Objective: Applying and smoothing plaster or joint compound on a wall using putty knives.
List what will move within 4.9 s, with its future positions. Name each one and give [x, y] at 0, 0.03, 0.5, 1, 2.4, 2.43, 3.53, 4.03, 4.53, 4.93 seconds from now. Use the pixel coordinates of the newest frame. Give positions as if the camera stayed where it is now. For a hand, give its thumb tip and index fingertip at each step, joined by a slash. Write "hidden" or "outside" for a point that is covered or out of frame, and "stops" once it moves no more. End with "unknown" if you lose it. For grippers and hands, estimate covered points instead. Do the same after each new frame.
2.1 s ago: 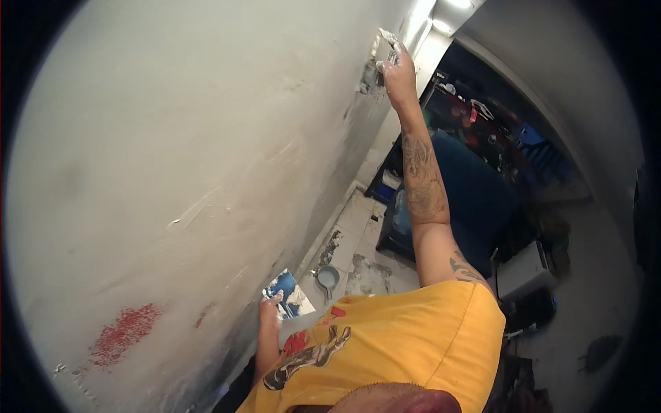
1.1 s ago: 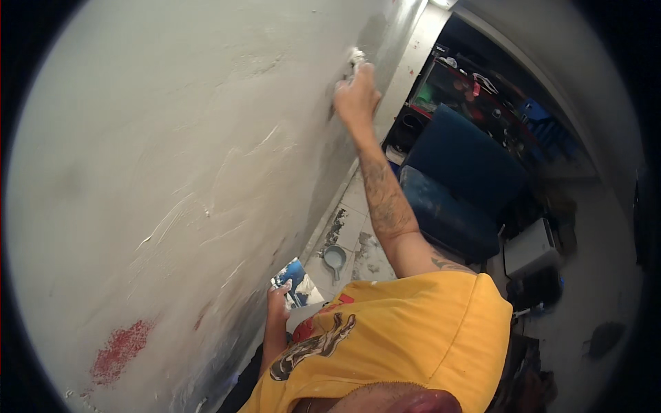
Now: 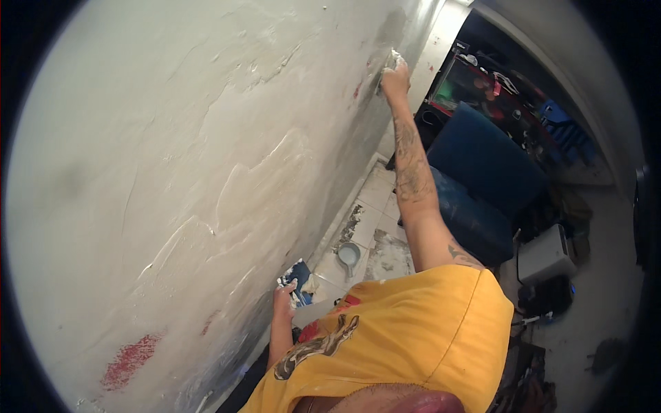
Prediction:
shiny blue steel scraper blade: [297, 284] [298, 283] [301, 283] [310, 279] [343, 242] [341, 244] [343, 269] [321, 280] [327, 274] [350, 269]
plaster-coated metal scraper blade: [388, 72] [385, 72] [428, 88] [398, 46] [361, 274] [362, 275] [370, 257] [338, 284] [371, 301] [389, 262]
left hand: [297, 282]/[298, 278] [296, 282]/[297, 278] [295, 283]/[295, 277] [305, 276]/[305, 272] [333, 245]/[335, 239] [334, 244]/[335, 238] [338, 259]/[341, 258] [318, 273]/[316, 277] [323, 265]/[322, 266] [341, 270]/[340, 262]
right hand: [395, 70]/[400, 55] [389, 72]/[394, 56] [428, 87]/[435, 71] [400, 44]/[404, 36] [367, 281]/[358, 259] [368, 285]/[359, 262] [384, 264]/[372, 250] [351, 287]/[337, 278] [378, 305]/[368, 289] [394, 280]/[388, 252]

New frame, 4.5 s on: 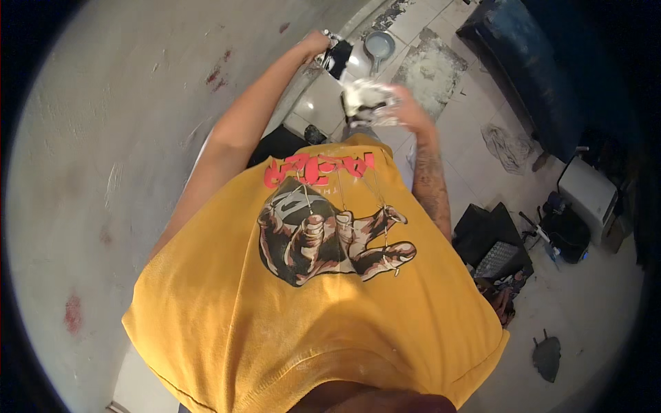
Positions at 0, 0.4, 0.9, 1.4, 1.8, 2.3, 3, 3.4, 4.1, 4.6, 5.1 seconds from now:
shiny blue steel scraper blade: [335, 56] [339, 54] [318, 38] [326, 50] [318, 51] [320, 59] [320, 53] [319, 55] [320, 53] [331, 54] [322, 56]
plaster-coated metal scraper blade: [372, 104] [402, 58] [404, 75] [363, 66] [386, 56] hidden hidden hidden hidden hidden hidden
left hand: [328, 44]/[329, 45] [322, 55]/[326, 43] [306, 34]/[307, 27] [325, 41]/[327, 43] [307, 46]/[306, 36] [308, 56]/[314, 47] [309, 49]/[316, 41] [308, 50]/[314, 43] [313, 47]/[318, 41] [316, 50]/[322, 43] [309, 50]/[314, 45]
right hand: [381, 113]/[372, 87] [404, 87]/[404, 43] [411, 87]/[401, 64] [378, 81]/[358, 67] [401, 62]/[382, 35] unknown

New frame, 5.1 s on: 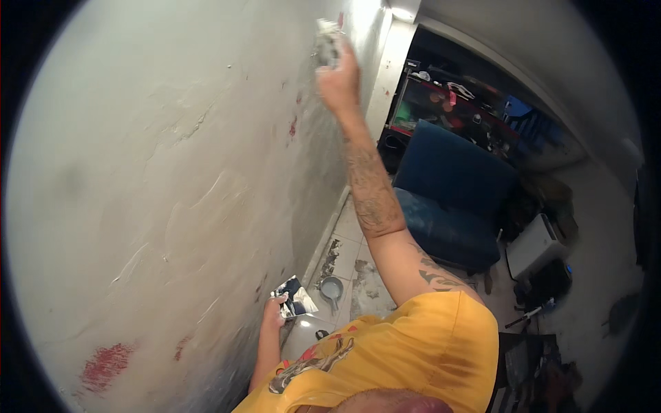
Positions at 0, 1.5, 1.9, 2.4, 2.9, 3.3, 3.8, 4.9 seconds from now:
shiny blue steel scraper blade: [294, 298] [296, 298] [290, 302] [294, 300] [297, 297] [299, 297] [296, 301] [293, 270]
plaster-coated metal scraper blade: [328, 47] [319, 64] [377, 57] [338, 46] [387, 57] [366, 54] [300, 95] [343, 273]
left hand: [286, 295]/[288, 292] [286, 296]/[288, 292] [287, 299]/[287, 294] [289, 297]/[290, 295] [288, 296]/[290, 293] [291, 297]/[292, 293] [290, 299]/[292, 297] [283, 272]/[284, 264]
right hand: [332, 63]/[341, 36] [324, 76]/[334, 48] [377, 52]/[378, 45] [343, 41]/[351, 27] [381, 57]/[388, 40] [363, 51]/[365, 39] [310, 105]/[322, 73] [346, 271]/[339, 261]

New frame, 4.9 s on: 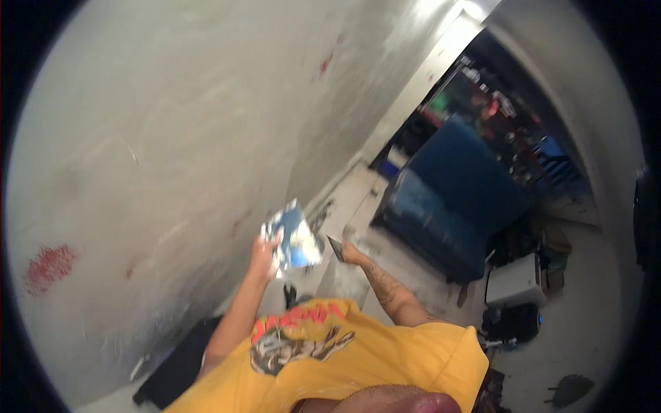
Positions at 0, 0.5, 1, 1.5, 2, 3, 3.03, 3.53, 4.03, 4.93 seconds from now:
shiny blue steel scraper blade: [292, 239] [285, 257] [283, 251] [282, 254] [291, 242] [262, 263] [267, 264] [292, 252] [276, 248] [270, 255]
plaster-coated metal scraper blade: [336, 248] [418, 40] [403, 8] [355, 136] [322, 252] [284, 273] [290, 276] [322, 252] [326, 255] [422, 50]
left hand: [282, 238]/[284, 230] [275, 256]/[278, 251] [275, 248]/[278, 245] [274, 249]/[277, 244] [282, 240]/[284, 234] [268, 254]/[266, 258] [264, 253]/[263, 257] [284, 247]/[288, 243] [271, 244]/[273, 243] [269, 249]/[271, 245]
right hand: [340, 246]/[336, 235] [408, 39]/[406, 38] [409, 5]/outside [358, 148]/[371, 113] [328, 266]/[323, 244] [305, 281]/[292, 270] [303, 281]/[289, 271] [327, 267]/[325, 245] [339, 265]/[330, 249] [434, 66]/[427, 55]

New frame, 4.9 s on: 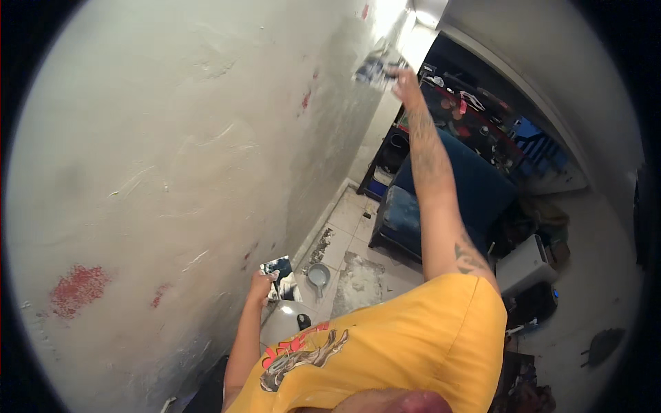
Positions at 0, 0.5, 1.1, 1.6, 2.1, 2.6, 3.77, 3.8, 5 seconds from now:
plaster-coated metal scraper blade: [379, 68] [384, 34] [377, 30] [343, 13] [378, 36] [372, 18] [379, 35] [375, 34] [380, 23]
right hand: [393, 79]/[385, 71] [386, 28]/[383, 28] [375, 24]/[375, 15] [340, 13]/outside [379, 30]/[377, 26] [376, 7]/outside [379, 28]/[382, 21] [376, 27]/[381, 18] [380, 14]/[381, 10]

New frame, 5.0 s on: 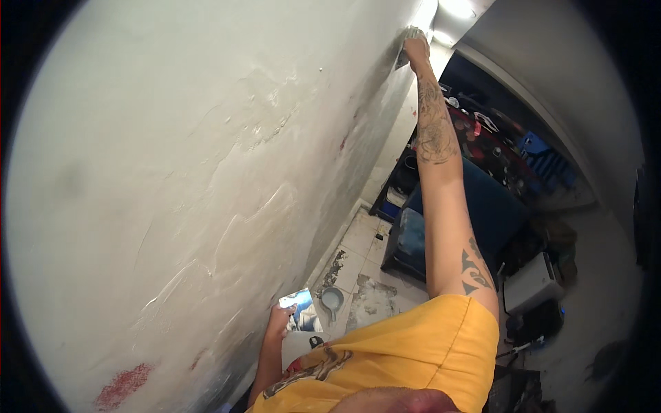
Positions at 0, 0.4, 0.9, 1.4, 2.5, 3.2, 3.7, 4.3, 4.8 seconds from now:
shiny blue steel scraper blade: [301, 312] [299, 309] [317, 300] [317, 308] [293, 304] [261, 342] [262, 336] [276, 333] [275, 335]
plaster-coated metal scraper blade: [408, 49] [381, 128] [354, 284] [343, 312] [326, 332] [399, 75] [375, 42] [382, 23] outside
left hand: [295, 308]/[297, 303] [296, 305]/[297, 301] [308, 296]/[311, 292] [312, 304]/[314, 299] [287, 302]/[288, 303] [261, 347]/[257, 338] [260, 340]/[258, 336] [274, 338]/[272, 333] [273, 338]/[272, 332]
right hand: [409, 39]/[410, 34] [381, 141]/[399, 103] [357, 297]/[365, 275] [351, 323]/[342, 309] [336, 336]/[324, 329] [410, 86]/[403, 78] [374, 31]/[373, 32] [377, 14]/[380, 9] outside

